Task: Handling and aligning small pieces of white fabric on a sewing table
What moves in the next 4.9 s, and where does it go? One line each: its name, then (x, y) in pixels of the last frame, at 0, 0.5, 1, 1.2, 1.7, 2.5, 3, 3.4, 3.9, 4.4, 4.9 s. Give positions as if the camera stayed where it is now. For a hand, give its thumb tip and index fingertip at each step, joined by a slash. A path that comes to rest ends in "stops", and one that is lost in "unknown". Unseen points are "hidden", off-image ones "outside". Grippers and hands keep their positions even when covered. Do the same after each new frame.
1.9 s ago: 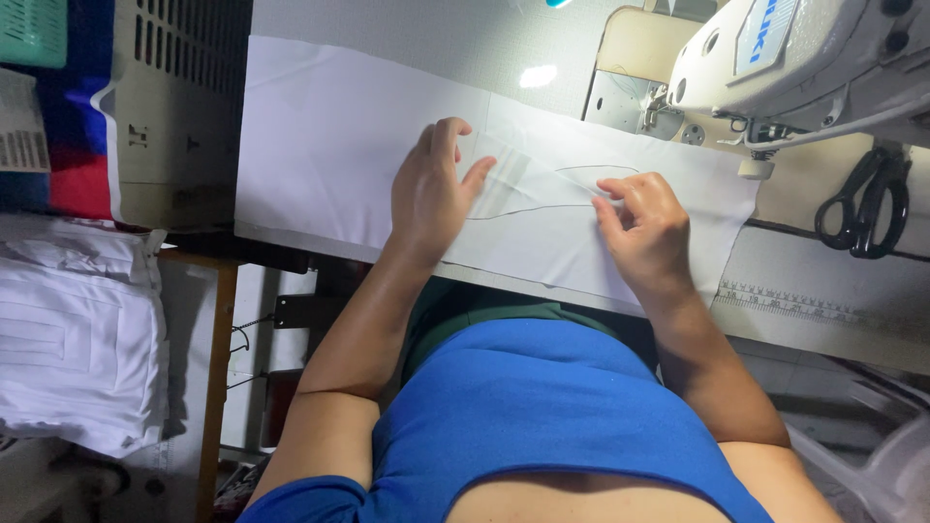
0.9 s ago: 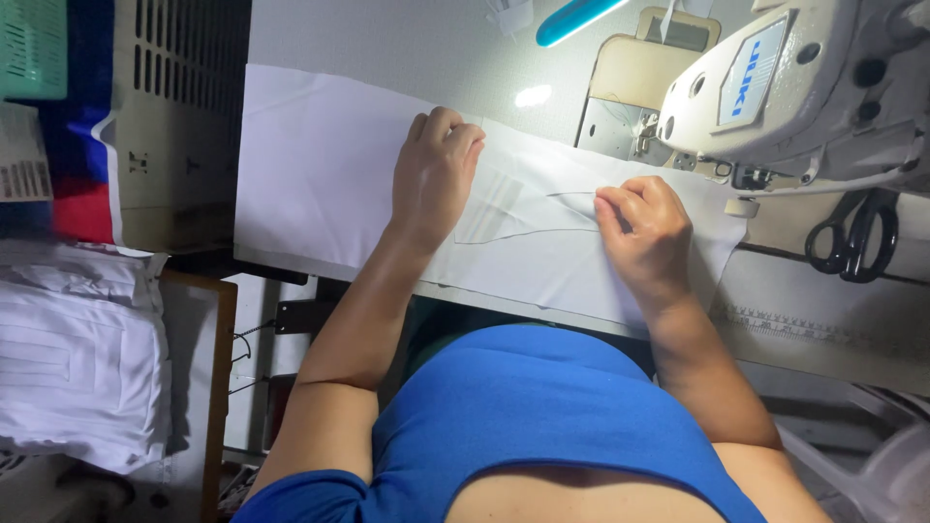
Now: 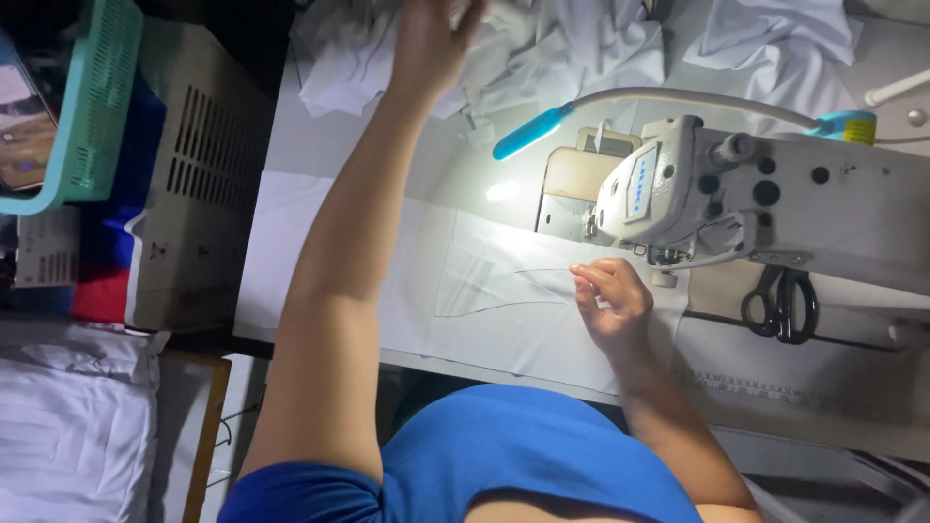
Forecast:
square white fabric piece: (494, 20) (447, 180) (505, 360) (500, 367) (492, 308) (492, 306) (491, 310) (491, 309) (495, 324) stops
slant-edged white fabric piece: hidden hidden hidden hidden hidden hidden hidden hidden hidden (440, 41) (451, 245)
left hand: (479, 7)/(469, 16) (448, 177)/(457, 151) (474, 347)/(482, 336) (453, 357)/(462, 348) (457, 273)/(454, 271) (436, 349)/(430, 349) (422, 347)/(415, 352) (425, 340)/(416, 339) (428, 214)/(423, 206) (433, 25)/(431, 11) (463, 214)/(473, 207)
right hand: (580, 278)/(574, 270) (556, 317)/(561, 285) (542, 352)/(530, 342) (545, 362)/(535, 354) (539, 290)/(540, 283) (504, 340)/(501, 340) (504, 345)/(499, 343) (512, 341)/(505, 337) (575, 321)/(576, 311) (605, 321)/(602, 311) (582, 359)/(585, 332)

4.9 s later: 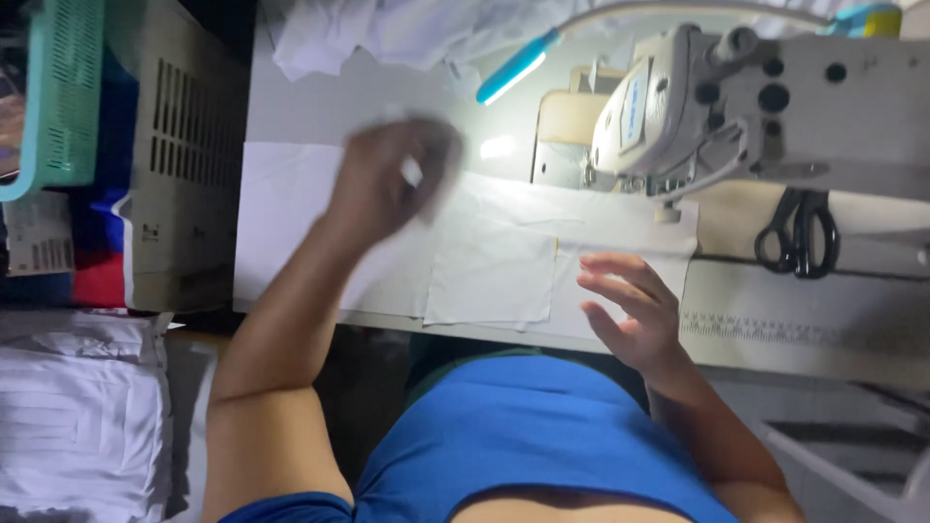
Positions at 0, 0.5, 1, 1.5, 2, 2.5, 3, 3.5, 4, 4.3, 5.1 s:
slant-edged white fabric piece: (426, 177) (549, 315) (559, 228) (556, 221) (555, 220) (557, 220) stops
tapered white fabric piece: hidden hidden hidden hidden hidden hidden hidden (426, 43) (553, 324) (566, 321) (553, 265)
small rectangular white fabric piece: hidden hidden hidden hidden hidden hidden hidden (443, 53) (438, 147) stops
left hand: (442, 151)/(452, 143) (524, 287)/(534, 279) (511, 197)/(501, 198) (509, 188)/(496, 189) (499, 194)/(491, 185) (507, 210)/(500, 200) (435, 38)/(436, 15) (422, 44)/(414, 40) (531, 302)/(536, 298) (529, 314)/(525, 296) (522, 235)/(524, 201)
right hand: (581, 298)/(582, 270) (588, 318)/(590, 315) (602, 219)/(608, 207) (604, 208)/(614, 190) (603, 210)/(614, 186) (605, 205)/(617, 189) (606, 226)/(610, 215) (613, 268)/(611, 261) (541, 340)/(551, 276) (576, 325)/(583, 318) (596, 266)/(610, 275)

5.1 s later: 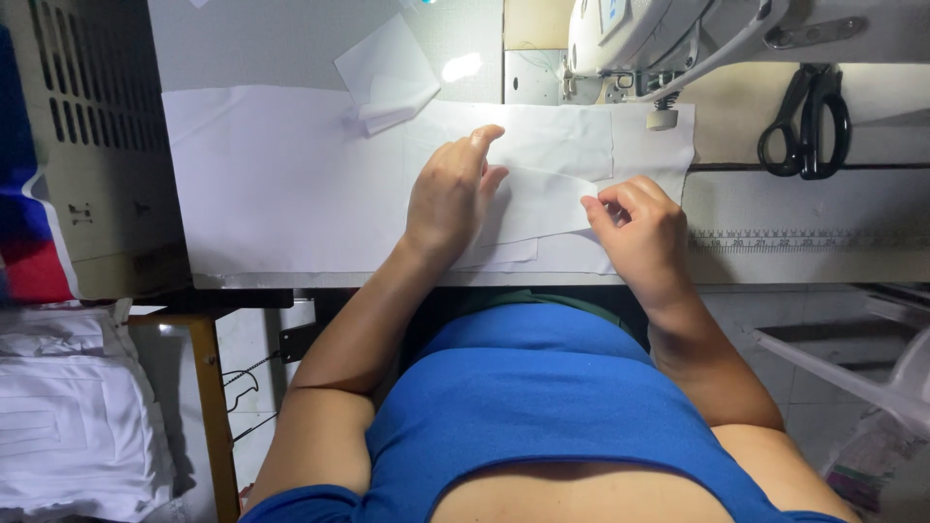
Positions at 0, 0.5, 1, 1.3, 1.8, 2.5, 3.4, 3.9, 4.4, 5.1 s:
tapered white fabric piece: (538, 203) (510, 175) (510, 175) (510, 175) (510, 175) (510, 175) (510, 175) (510, 175) (510, 175) hidden
small rectangular white fabric piece: (387, 76) (387, 76) (450, 138) (541, 216) (566, 183) (540, 221) (540, 226) (548, 238) stops
narrow white fabric strip: hidden hidden hidden hidden hidden hidden hidden hidden outside (517, 155)
left hand: (501, 173)/(498, 132) (476, 157)/(466, 109) (451, 136)/(433, 135) (530, 204)/(524, 180) (508, 191)/(518, 169) (471, 248)/(476, 258) (469, 251)/(470, 261) unknown
right hand: (586, 198)/(602, 206) (596, 200)/(613, 194) (580, 213)/(592, 183) (568, 219)/(572, 178) (598, 197)/(613, 197) (584, 244)/(571, 248) (596, 252)/(569, 251) (609, 246)/(578, 245) (624, 246)/(596, 242) (677, 215)/(654, 202)

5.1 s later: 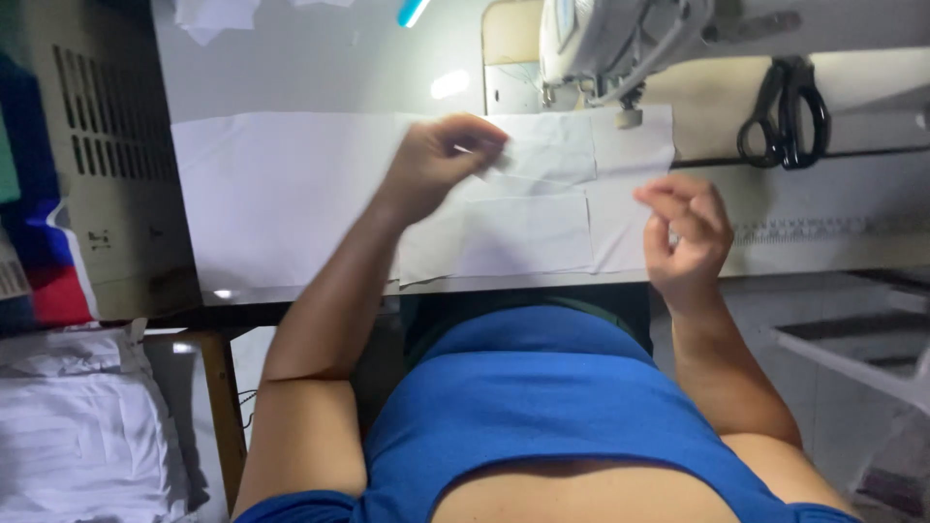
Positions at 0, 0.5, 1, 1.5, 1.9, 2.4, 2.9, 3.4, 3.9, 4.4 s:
narrow white fabric strip: (498, 160) (591, 207) (609, 209) (608, 210) (601, 203) (604, 202) (597, 200) stops
left hand: (496, 150)/(503, 136) (573, 207)/(604, 176) (577, 197)/(603, 182) (605, 189)/(618, 180) (596, 178)/(607, 162) (602, 158)/(628, 151) (587, 155)/(607, 138) (586, 129)/(574, 137) (577, 190)/(579, 181) (551, 221)/(552, 156)
right hand: (659, 208)/(634, 197) (660, 207)/(652, 185) (608, 234)/(624, 195) (601, 250)/(597, 239) (600, 249)/(596, 230) (598, 253)/(596, 232) (597, 253)/(596, 233) (594, 256)/(594, 235) (602, 248)/(598, 229) (596, 141)/(597, 135)

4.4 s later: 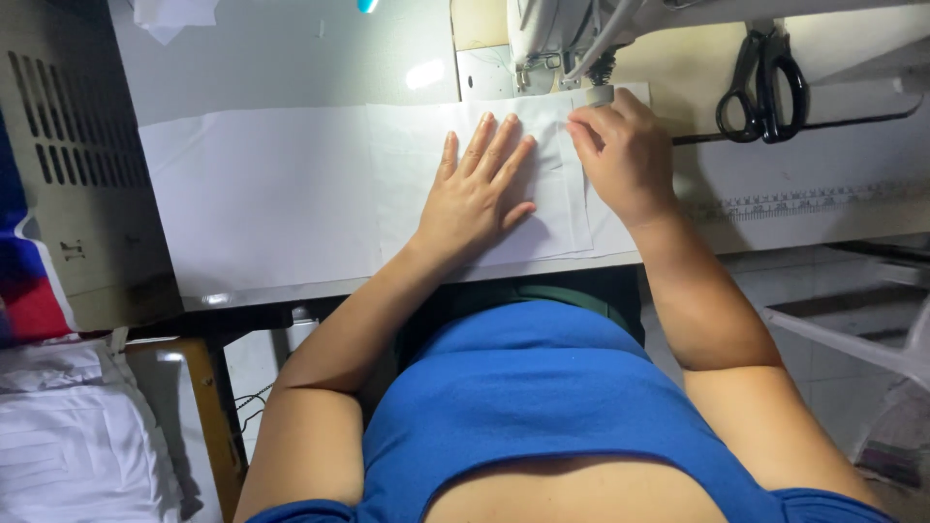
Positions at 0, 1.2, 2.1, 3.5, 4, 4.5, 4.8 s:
long white base fabric panel: (410, 190) (397, 193) (334, 198) stops
narrow white fabric strip: (577, 180) (493, 188) stops
large rectangular white fabric piece: hidden hidden hidden outside outside (269, 128) (518, 263)
left hand: (534, 207)/(530, 139) (377, 171)/(342, 119) (217, 174)/(171, 134) outside unknown
right hand: (575, 122)/(575, 116) (586, 119)/(582, 106) (601, 164)/(591, 148) (611, 158)/(601, 140) (611, 158)/(600, 143) (539, 244)/(536, 199) (554, 244)/(577, 181)

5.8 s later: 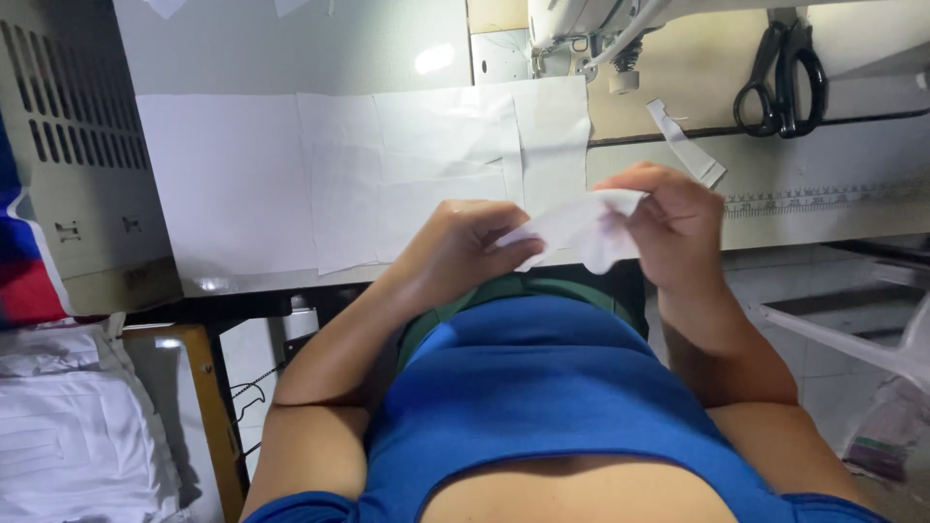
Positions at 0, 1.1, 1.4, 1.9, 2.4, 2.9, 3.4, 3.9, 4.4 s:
large rectangular white fabric piece: (575, 230) (491, 149) (487, 149) (476, 164) (476, 167) (478, 173) stops
left hand: (538, 246)/(529, 236) (321, 160)/(321, 158) (372, 200)/(380, 193) (362, 209)/(374, 204) (361, 211)/(374, 204) (362, 222)/(378, 219) (362, 227)/(377, 225) (364, 232)/(374, 232) (367, 234)/(379, 231)
right hand: (601, 206)/(599, 195) (654, 166)/(662, 156) (596, 206)/(584, 203) (579, 218)/(571, 216) (580, 226)/(575, 222) (584, 231)/(577, 227) stops

